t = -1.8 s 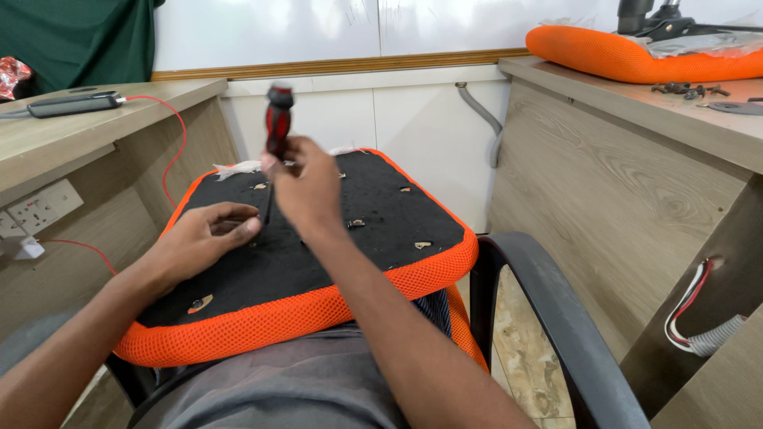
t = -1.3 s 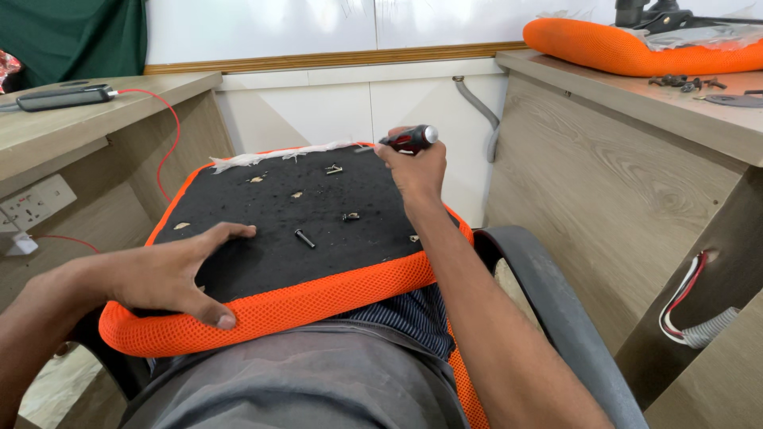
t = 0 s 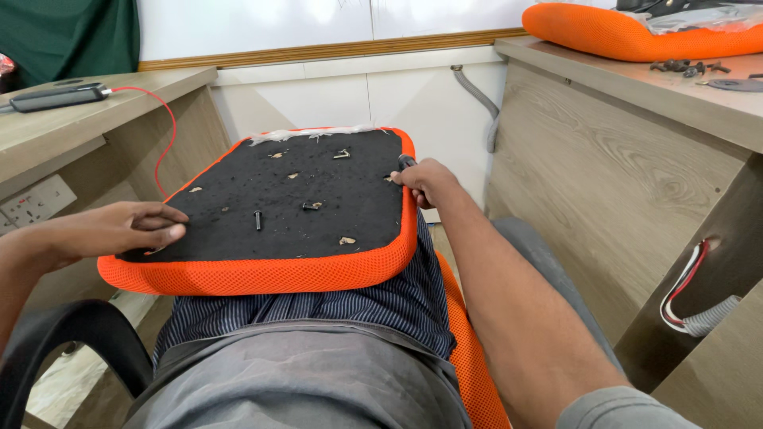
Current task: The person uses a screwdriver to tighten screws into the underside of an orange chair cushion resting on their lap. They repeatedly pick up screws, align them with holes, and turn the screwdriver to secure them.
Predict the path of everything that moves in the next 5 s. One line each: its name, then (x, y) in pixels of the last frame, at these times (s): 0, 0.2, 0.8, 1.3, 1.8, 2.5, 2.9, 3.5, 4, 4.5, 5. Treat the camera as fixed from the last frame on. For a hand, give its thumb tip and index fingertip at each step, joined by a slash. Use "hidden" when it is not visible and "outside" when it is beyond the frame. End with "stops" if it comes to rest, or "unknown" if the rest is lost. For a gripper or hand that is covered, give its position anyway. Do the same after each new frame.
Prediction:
red and black screwdriver: (408, 166) (402, 169) (419, 169) (412, 176) (348, 181) (325, 196) (324, 194) (316, 192) (326, 189) (327, 185) (284, 126)
orange chair cushion with black underside: (286, 206) (284, 208) (280, 215) (281, 223) (270, 225) (267, 225) (266, 223) (266, 223) (269, 216) (267, 213) (256, 212)
long black screw: (258, 220) (258, 220) (258, 220) (198, 230) (196, 220) (238, 263) (239, 263) (237, 261) (264, 252) (280, 247) (276, 244)
left hand: (187, 233)/(185, 225) (185, 224)/(179, 226) (184, 228)/(183, 215) (200, 239)/(194, 218) (202, 231)/(199, 216) (237, 265)/(245, 251) (238, 265)/(248, 249) (239, 265)/(249, 237) (271, 257)/(275, 247) (287, 250)/(282, 246) (283, 248)/(278, 244)
right hand: (393, 177)/(411, 185) (386, 184)/(411, 189) (396, 172)/(411, 185) (396, 186)/(414, 199) (348, 196)/(363, 184) (327, 207)/(340, 205) (326, 206)/(340, 203) (312, 202)/(335, 200) (320, 196)/(341, 196) (317, 193)/(332, 191) (272, 125)/(273, 108)

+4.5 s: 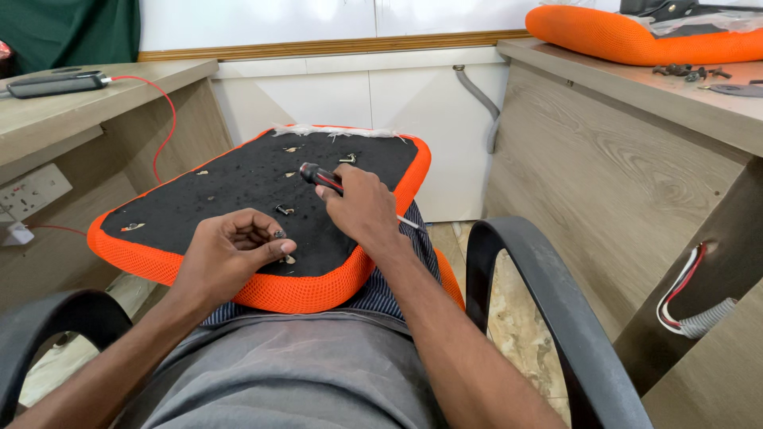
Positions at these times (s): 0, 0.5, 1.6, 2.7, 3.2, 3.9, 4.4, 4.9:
red and black screwdriver: (329, 182) (289, 121) (305, 119) (274, 124) (254, 126) stops
left hand: (288, 245)/(283, 241) (284, 242)/(279, 239) (280, 244)/(282, 231) (281, 243)/(283, 228) (273, 215)/(278, 214) (266, 206)/(270, 203) (270, 205)/(280, 206) (271, 200)/(277, 204)
right hand: (319, 189)/(334, 188) (278, 120)/(279, 103) (296, 107)/(308, 92) (266, 132)/(258, 106) (232, 142)/(245, 128) (245, 140)/(262, 130) (269, 127)/(246, 125) (271, 127)/(252, 130)

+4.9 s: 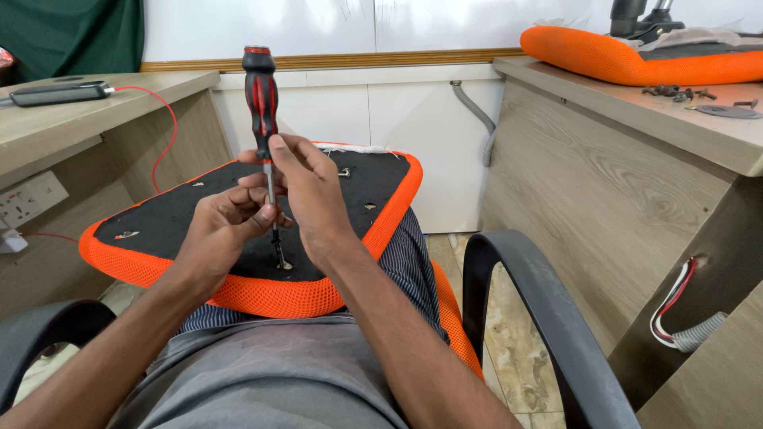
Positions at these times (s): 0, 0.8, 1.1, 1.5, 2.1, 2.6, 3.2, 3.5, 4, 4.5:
left hand: (276, 209)/(282, 213) (274, 218)/(285, 216) (278, 219)/(273, 221) (274, 219)/(282, 221) (273, 220)/(281, 222) (279, 224)/(274, 226) (274, 222)/(284, 220) (276, 216)/(274, 217) (279, 216)/(275, 217) (272, 213)/(280, 212)
right hand: (279, 139)/(260, 141) (261, 141)/(246, 140) (252, 151)/(257, 142) (272, 138)/(252, 148) (264, 144)/(251, 149) (261, 148)/(249, 147) (269, 150)/(258, 152) (268, 147)/(257, 149) (267, 146)/(250, 154) (269, 146)/(250, 156)

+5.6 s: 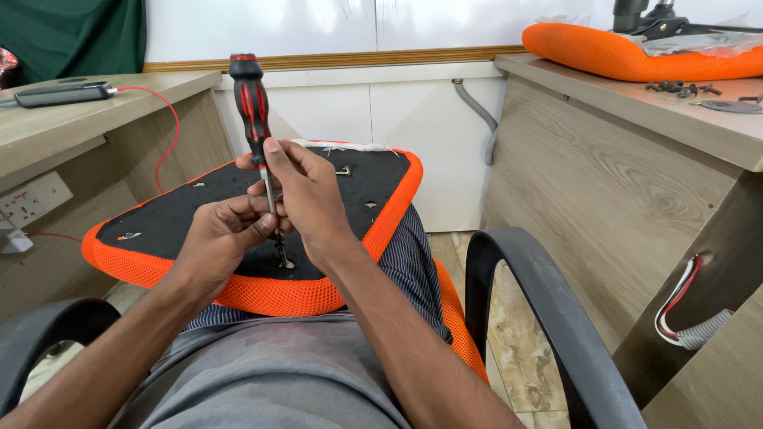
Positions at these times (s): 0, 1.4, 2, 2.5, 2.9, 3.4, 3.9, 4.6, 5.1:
right hand: (273, 143)/(247, 165) (265, 149)/(253, 157) (266, 147)/(252, 155) (258, 152)/(250, 157) (255, 153)/(246, 152) (261, 149)/(251, 156) stops

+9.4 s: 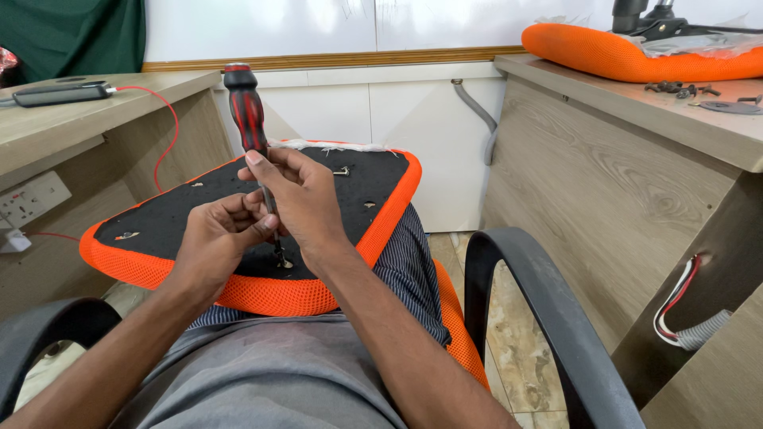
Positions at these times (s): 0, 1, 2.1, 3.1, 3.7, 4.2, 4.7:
right hand: (255, 154)/(247, 158) (258, 154)/(249, 161) (251, 158)/(244, 171) (254, 156)/(246, 168) (256, 162)/(253, 167) (252, 161)/(251, 175) (252, 160)/(251, 177)

